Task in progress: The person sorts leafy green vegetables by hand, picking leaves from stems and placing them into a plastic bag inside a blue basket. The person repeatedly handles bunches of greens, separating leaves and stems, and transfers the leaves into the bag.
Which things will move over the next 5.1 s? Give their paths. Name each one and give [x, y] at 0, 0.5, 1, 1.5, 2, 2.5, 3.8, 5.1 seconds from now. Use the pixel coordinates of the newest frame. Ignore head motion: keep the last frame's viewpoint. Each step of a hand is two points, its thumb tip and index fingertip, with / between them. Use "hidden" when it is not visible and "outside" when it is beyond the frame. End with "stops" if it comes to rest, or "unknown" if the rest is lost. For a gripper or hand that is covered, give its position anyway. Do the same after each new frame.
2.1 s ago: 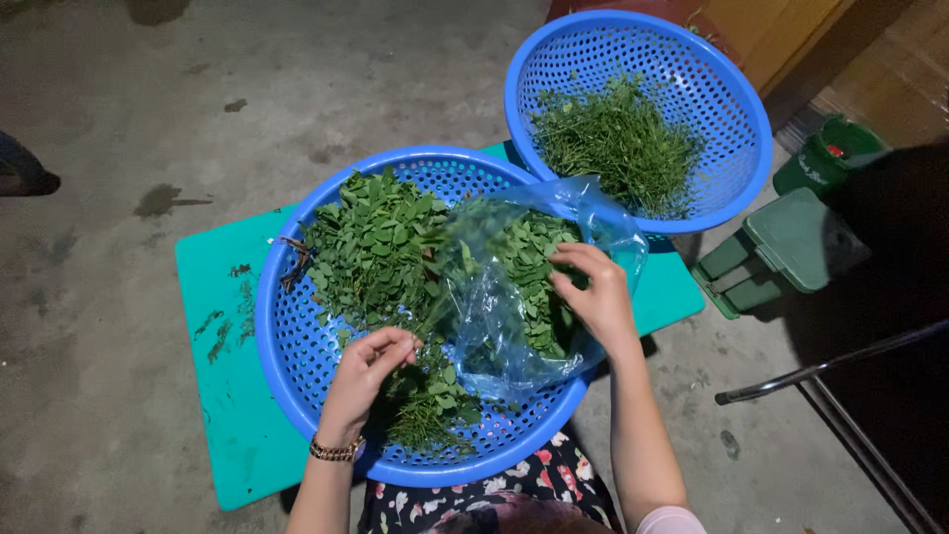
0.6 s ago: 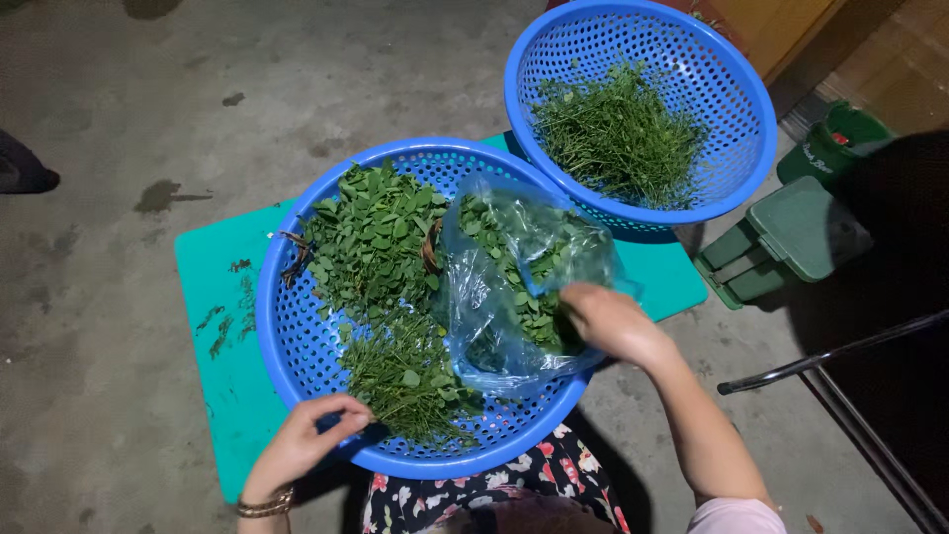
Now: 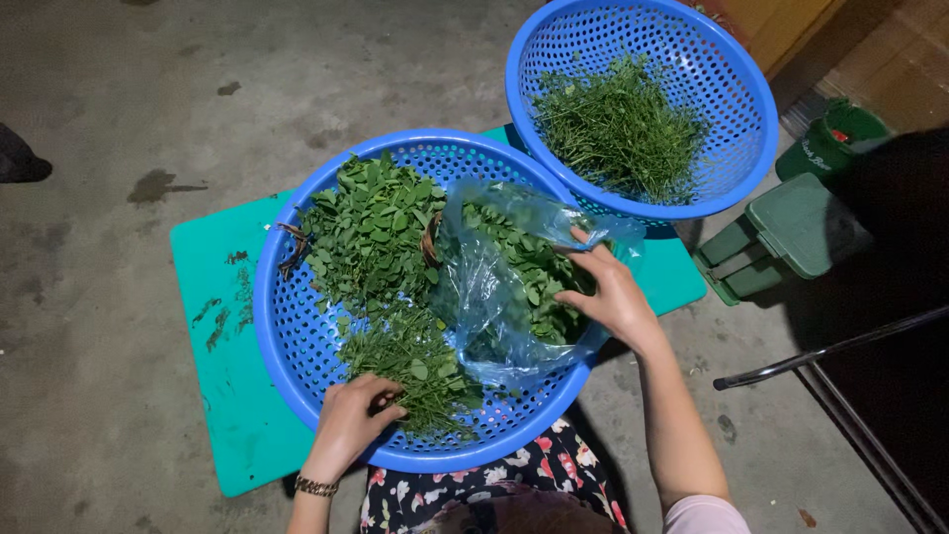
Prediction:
small green leaf sprig: hidden hidden hidden [367, 330] [401, 373] [475, 322] [512, 294] hidden
small green leaf sprig: hidden hidden hidden hidden hidden hidden [357, 322] [556, 262]
left hand: [402, 410]/[397, 390] [338, 335]/[337, 328] [337, 287]/[330, 286] [361, 324]/[360, 320] [390, 371]/[386, 373] [368, 373]/[358, 354] [350, 313]/[350, 308] [540, 271]/[540, 254]
right hand: [559, 298]/[562, 252] [555, 291]/[553, 275] [548, 306]/[547, 297] [466, 330]/[459, 312] [409, 370]/[411, 367] [475, 311]/[473, 309] [515, 287]/[511, 277] [542, 276]/[544, 271]

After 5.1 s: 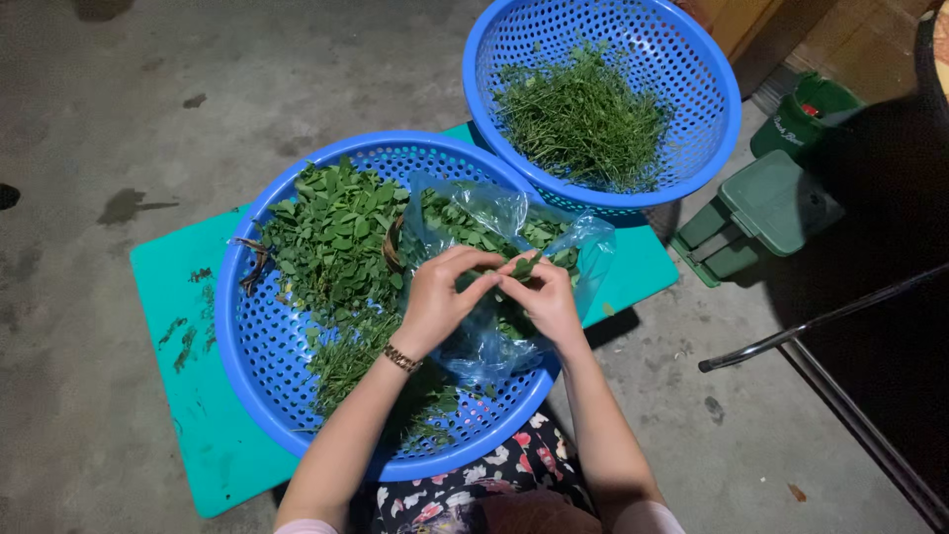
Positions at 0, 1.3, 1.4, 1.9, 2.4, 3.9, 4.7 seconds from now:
small green leaf sprig: [513, 268] [436, 282] [399, 289] hidden hidden hidden hidden
left hand: [494, 279]/[494, 262] [431, 281]/[431, 277] [394, 290]/[393, 286] [373, 418]/[375, 388] [320, 293]/[312, 288] [375, 369]/[372, 373] [293, 398]/[295, 399]
right hand: [502, 283]/[505, 278] [541, 279]/[542, 274] [542, 274]/[543, 269] [534, 272]/[531, 252] [519, 279]/[514, 265] [397, 381]/[365, 353] [520, 285]/[519, 283]

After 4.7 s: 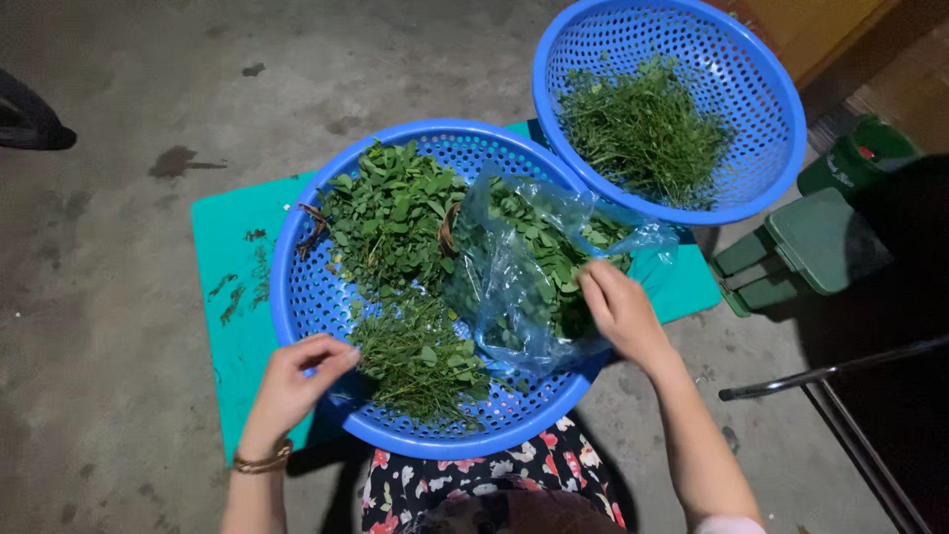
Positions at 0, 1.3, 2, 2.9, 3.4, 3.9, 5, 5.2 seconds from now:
long green sprig with pale stalk: hidden [401, 235] [442, 271] [384, 337] [438, 344] [379, 334] [431, 324] [439, 315]
left hand: [351, 358]/[351, 360] [381, 239]/[376, 237] [400, 285]/[402, 279] [313, 265]/[329, 265] [410, 284]/[423, 286] [301, 268]/[322, 268] [364, 282]/[376, 279] [375, 284]/[385, 280]
right hand: [585, 283]/[584, 281] [562, 244]/[561, 214] [514, 286]/[494, 263] [485, 326]/[495, 344] [434, 319]/[434, 329] [477, 332]/[486, 351] [538, 240]/[536, 225] [474, 295]/[462, 289]

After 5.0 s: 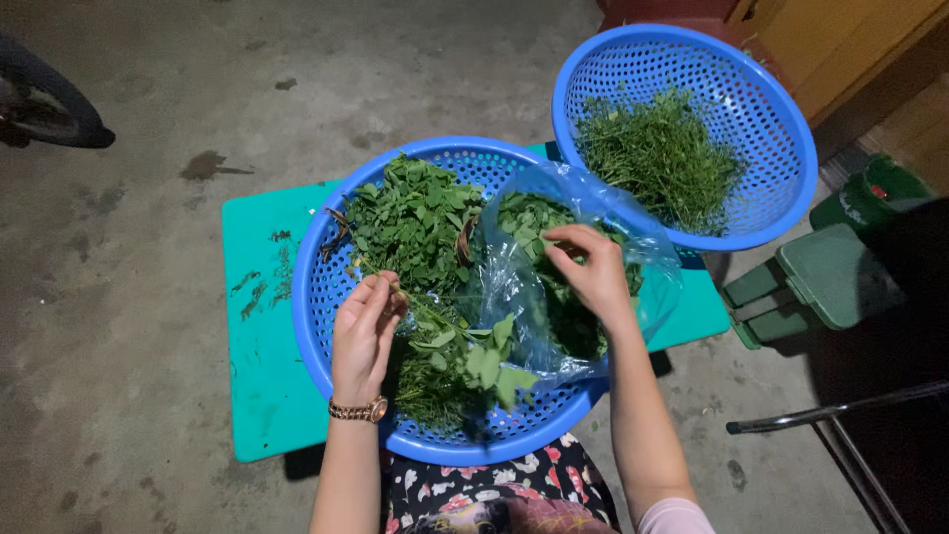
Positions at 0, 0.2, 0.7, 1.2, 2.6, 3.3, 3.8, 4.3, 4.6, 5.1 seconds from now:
long green sprig with pale stalk: [442, 326] [449, 318] [400, 300] [393, 294] [368, 276] [343, 305] [339, 317] [325, 302] stops
left hand: [379, 283]/[390, 280] [390, 285]/[399, 282] [329, 266]/[340, 266] [332, 266]/[342, 269] [346, 258]/[352, 264] [329, 293]/[335, 301] [362, 330]/[337, 324] [403, 357]/[396, 346] [427, 393]/[425, 383] [430, 390]/[425, 374]
right hand: [548, 249]/[547, 235] [485, 300]/[473, 293] [461, 333]/[454, 344] [585, 248]/[571, 258] [436, 334]/[448, 358] [608, 286]/[605, 291] [588, 259]/[581, 263] [451, 367]/[452, 353] [466, 359]/[471, 357] [514, 358]/[515, 354]

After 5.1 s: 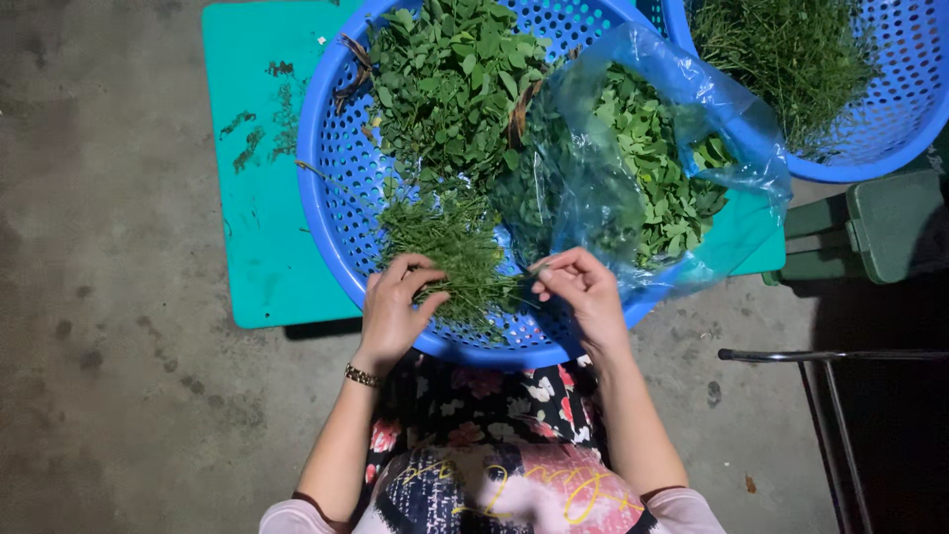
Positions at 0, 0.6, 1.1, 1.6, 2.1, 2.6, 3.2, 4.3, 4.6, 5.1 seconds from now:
short green leafy sprig: [463, 288] [501, 290] [476, 263] [482, 259] [476, 259] [440, 248] hidden hidden hidden hidden
left hand: [446, 294]/[442, 276] [489, 268]/[484, 264] [451, 249]/[451, 248] [456, 248]/[455, 247] [448, 244]/[447, 245] [421, 232]/[417, 230] [422, 271]/[406, 239] [430, 286]/[422, 261] [428, 286]/[419, 260] [385, 166]/[384, 147]
right hand: [546, 274]/[547, 270] [564, 274]/[566, 262] [539, 291]/[537, 283] [522, 258]/[520, 264] [522, 263]/[512, 253] [507, 282]/[493, 289] [499, 338]/[497, 322] [707, 175]/[722, 174] [716, 164]/[712, 169] [653, 239]/[669, 216]

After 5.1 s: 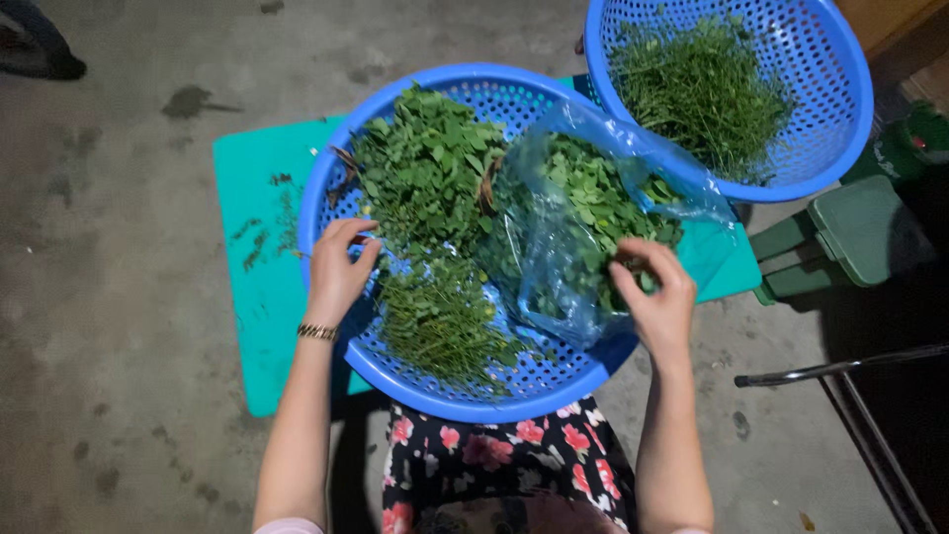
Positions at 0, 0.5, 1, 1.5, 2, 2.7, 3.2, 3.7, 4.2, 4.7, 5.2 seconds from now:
green sprig with oval leaves: hidden hidden [417, 196] [358, 168] [479, 263] [469, 386] [471, 418] [505, 450] [536, 485] [532, 473] [520, 462]
left hand: [377, 242]/[373, 226] [386, 194]/[383, 193] [404, 205]/[391, 198] [391, 230]/[382, 222] [435, 290]/[439, 273] [430, 343]/[428, 320] [435, 354]/[437, 336] [461, 376]/[461, 357] [491, 418]/[490, 399] [490, 401]/[491, 382] [486, 388]/[487, 369]
right hand: [615, 267]/[624, 245] [615, 281]/[617, 273] [600, 297]/[601, 288] [597, 306]/[596, 298] [539, 315]/[539, 301] [451, 357]/[453, 345] [454, 379]/[457, 369] [485, 399]/[485, 392] [524, 433]/[517, 426] [520, 421]/[508, 409] [509, 410]/[499, 400]

